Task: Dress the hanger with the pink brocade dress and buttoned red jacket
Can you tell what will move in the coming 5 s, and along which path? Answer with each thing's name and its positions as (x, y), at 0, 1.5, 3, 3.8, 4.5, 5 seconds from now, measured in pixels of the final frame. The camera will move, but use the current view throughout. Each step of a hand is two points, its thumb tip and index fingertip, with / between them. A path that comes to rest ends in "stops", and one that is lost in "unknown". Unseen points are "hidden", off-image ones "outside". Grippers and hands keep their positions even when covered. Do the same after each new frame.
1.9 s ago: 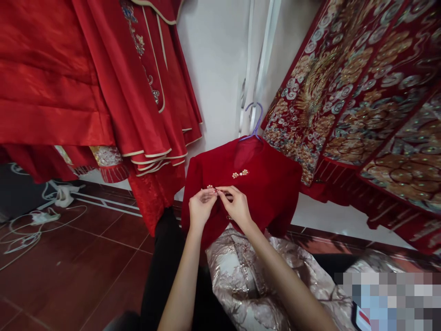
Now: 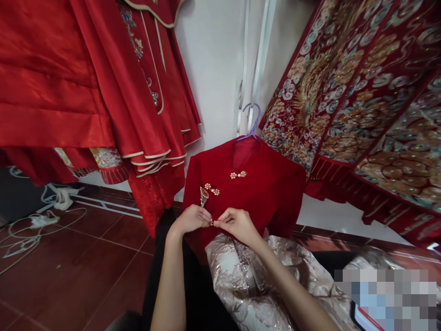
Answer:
left hand: (210, 226)/(213, 221) (212, 223)/(213, 218) (214, 190)/(215, 189) (215, 191)/(215, 189) (241, 179)/(241, 174) (244, 175)/(243, 177)
right hand: (217, 222)/(220, 222) (234, 203)/(233, 203) (230, 228)/(233, 227) (228, 231)/(229, 228) (243, 230)/(244, 228) (271, 218)/(263, 210)

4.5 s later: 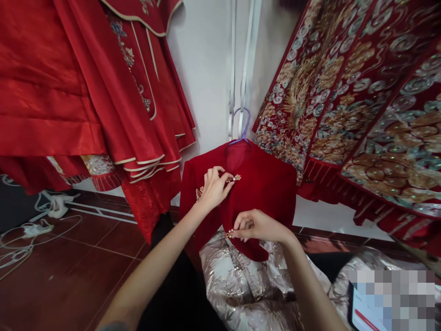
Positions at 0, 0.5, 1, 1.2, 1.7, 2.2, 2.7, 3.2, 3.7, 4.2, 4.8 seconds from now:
red velvet jacket: (239, 193) (240, 194) (239, 195) (239, 193) (240, 172) (239, 168) (290, 211) (298, 222) hidden hidden hidden
pink brocade dress: (243, 278) (243, 278) (243, 278) (243, 278) (243, 278) (243, 278) (236, 244) (234, 243) (235, 245) (239, 248) (240, 250)
left hand: (233, 183)/(233, 178) (235, 179)/(235, 181) (232, 179)/(230, 175) (224, 179)/(222, 176) (208, 178)/(208, 174) (197, 160)/(196, 166) (194, 161)/(190, 162) (206, 159)/(199, 161) (192, 164)/(190, 170) unknown
right hand: (234, 236)/(236, 233) (261, 222)/(254, 214) (226, 172)/(236, 162) (231, 178)/(254, 168) (259, 181)/(271, 164) (267, 169)/(278, 164) (266, 181)/(277, 177) (277, 177)/(274, 179) (284, 163)/(281, 162) (299, 210)/(295, 214) (309, 200)/(310, 201)

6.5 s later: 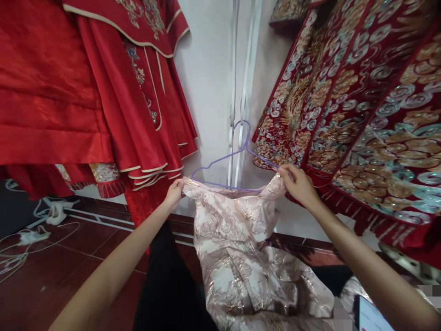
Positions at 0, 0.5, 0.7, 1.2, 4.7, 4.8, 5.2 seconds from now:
left hand: (187, 179)/(186, 183) (192, 179)/(190, 181) (193, 180)/(191, 183) (206, 168)/(205, 162) (203, 190)/(203, 191) stops

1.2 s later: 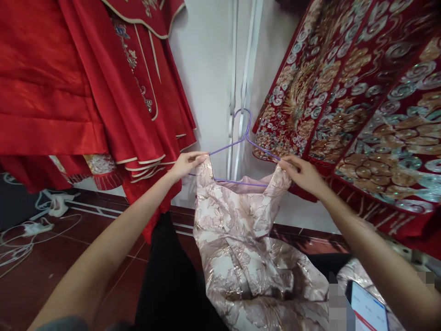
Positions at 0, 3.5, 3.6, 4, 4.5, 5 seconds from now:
red velvet jacket: hidden hidden hidden (279, 207) (291, 201) (286, 199)
left hand: (204, 159)/(204, 153) (202, 182)/(202, 183) (202, 181)/(201, 182) (202, 182)/(200, 180) (197, 155)/(197, 157) (202, 157)/(199, 155)

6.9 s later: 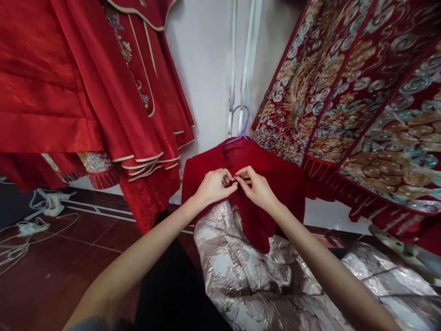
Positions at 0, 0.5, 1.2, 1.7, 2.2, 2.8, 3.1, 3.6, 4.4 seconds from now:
left hand: (234, 184)/(232, 183) (232, 184)/(233, 184) (208, 212)/(211, 200) (198, 205)/(199, 202) (239, 219)/(241, 210) (211, 201)/(207, 195) (213, 201)/(208, 193) (212, 200)/(211, 193) (212, 203)/(208, 197)
right hand: (238, 179)/(237, 176) (237, 181)/(239, 174) (247, 212)/(240, 192) (259, 204)/(259, 196) (248, 210)/(248, 203) (217, 201)/(220, 194) (218, 195)/(220, 194) (216, 197)/(219, 195) (221, 198)/(220, 196)

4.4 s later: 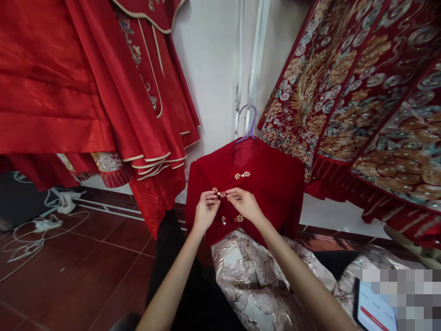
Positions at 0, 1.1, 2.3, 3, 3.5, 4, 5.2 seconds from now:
left hand: (219, 203)/(215, 196) (229, 229)/(227, 223) (222, 229)/(225, 225) (227, 227)/(226, 226) (219, 199)/(219, 197) (220, 194)/(221, 194) (247, 180)/(247, 177)
right hand: (229, 197)/(227, 196) (229, 223)/(231, 222) (237, 228)/(237, 225) (234, 225)/(233, 224) (247, 226)/(246, 225) (250, 226)/(249, 225) (273, 235)/(271, 234)

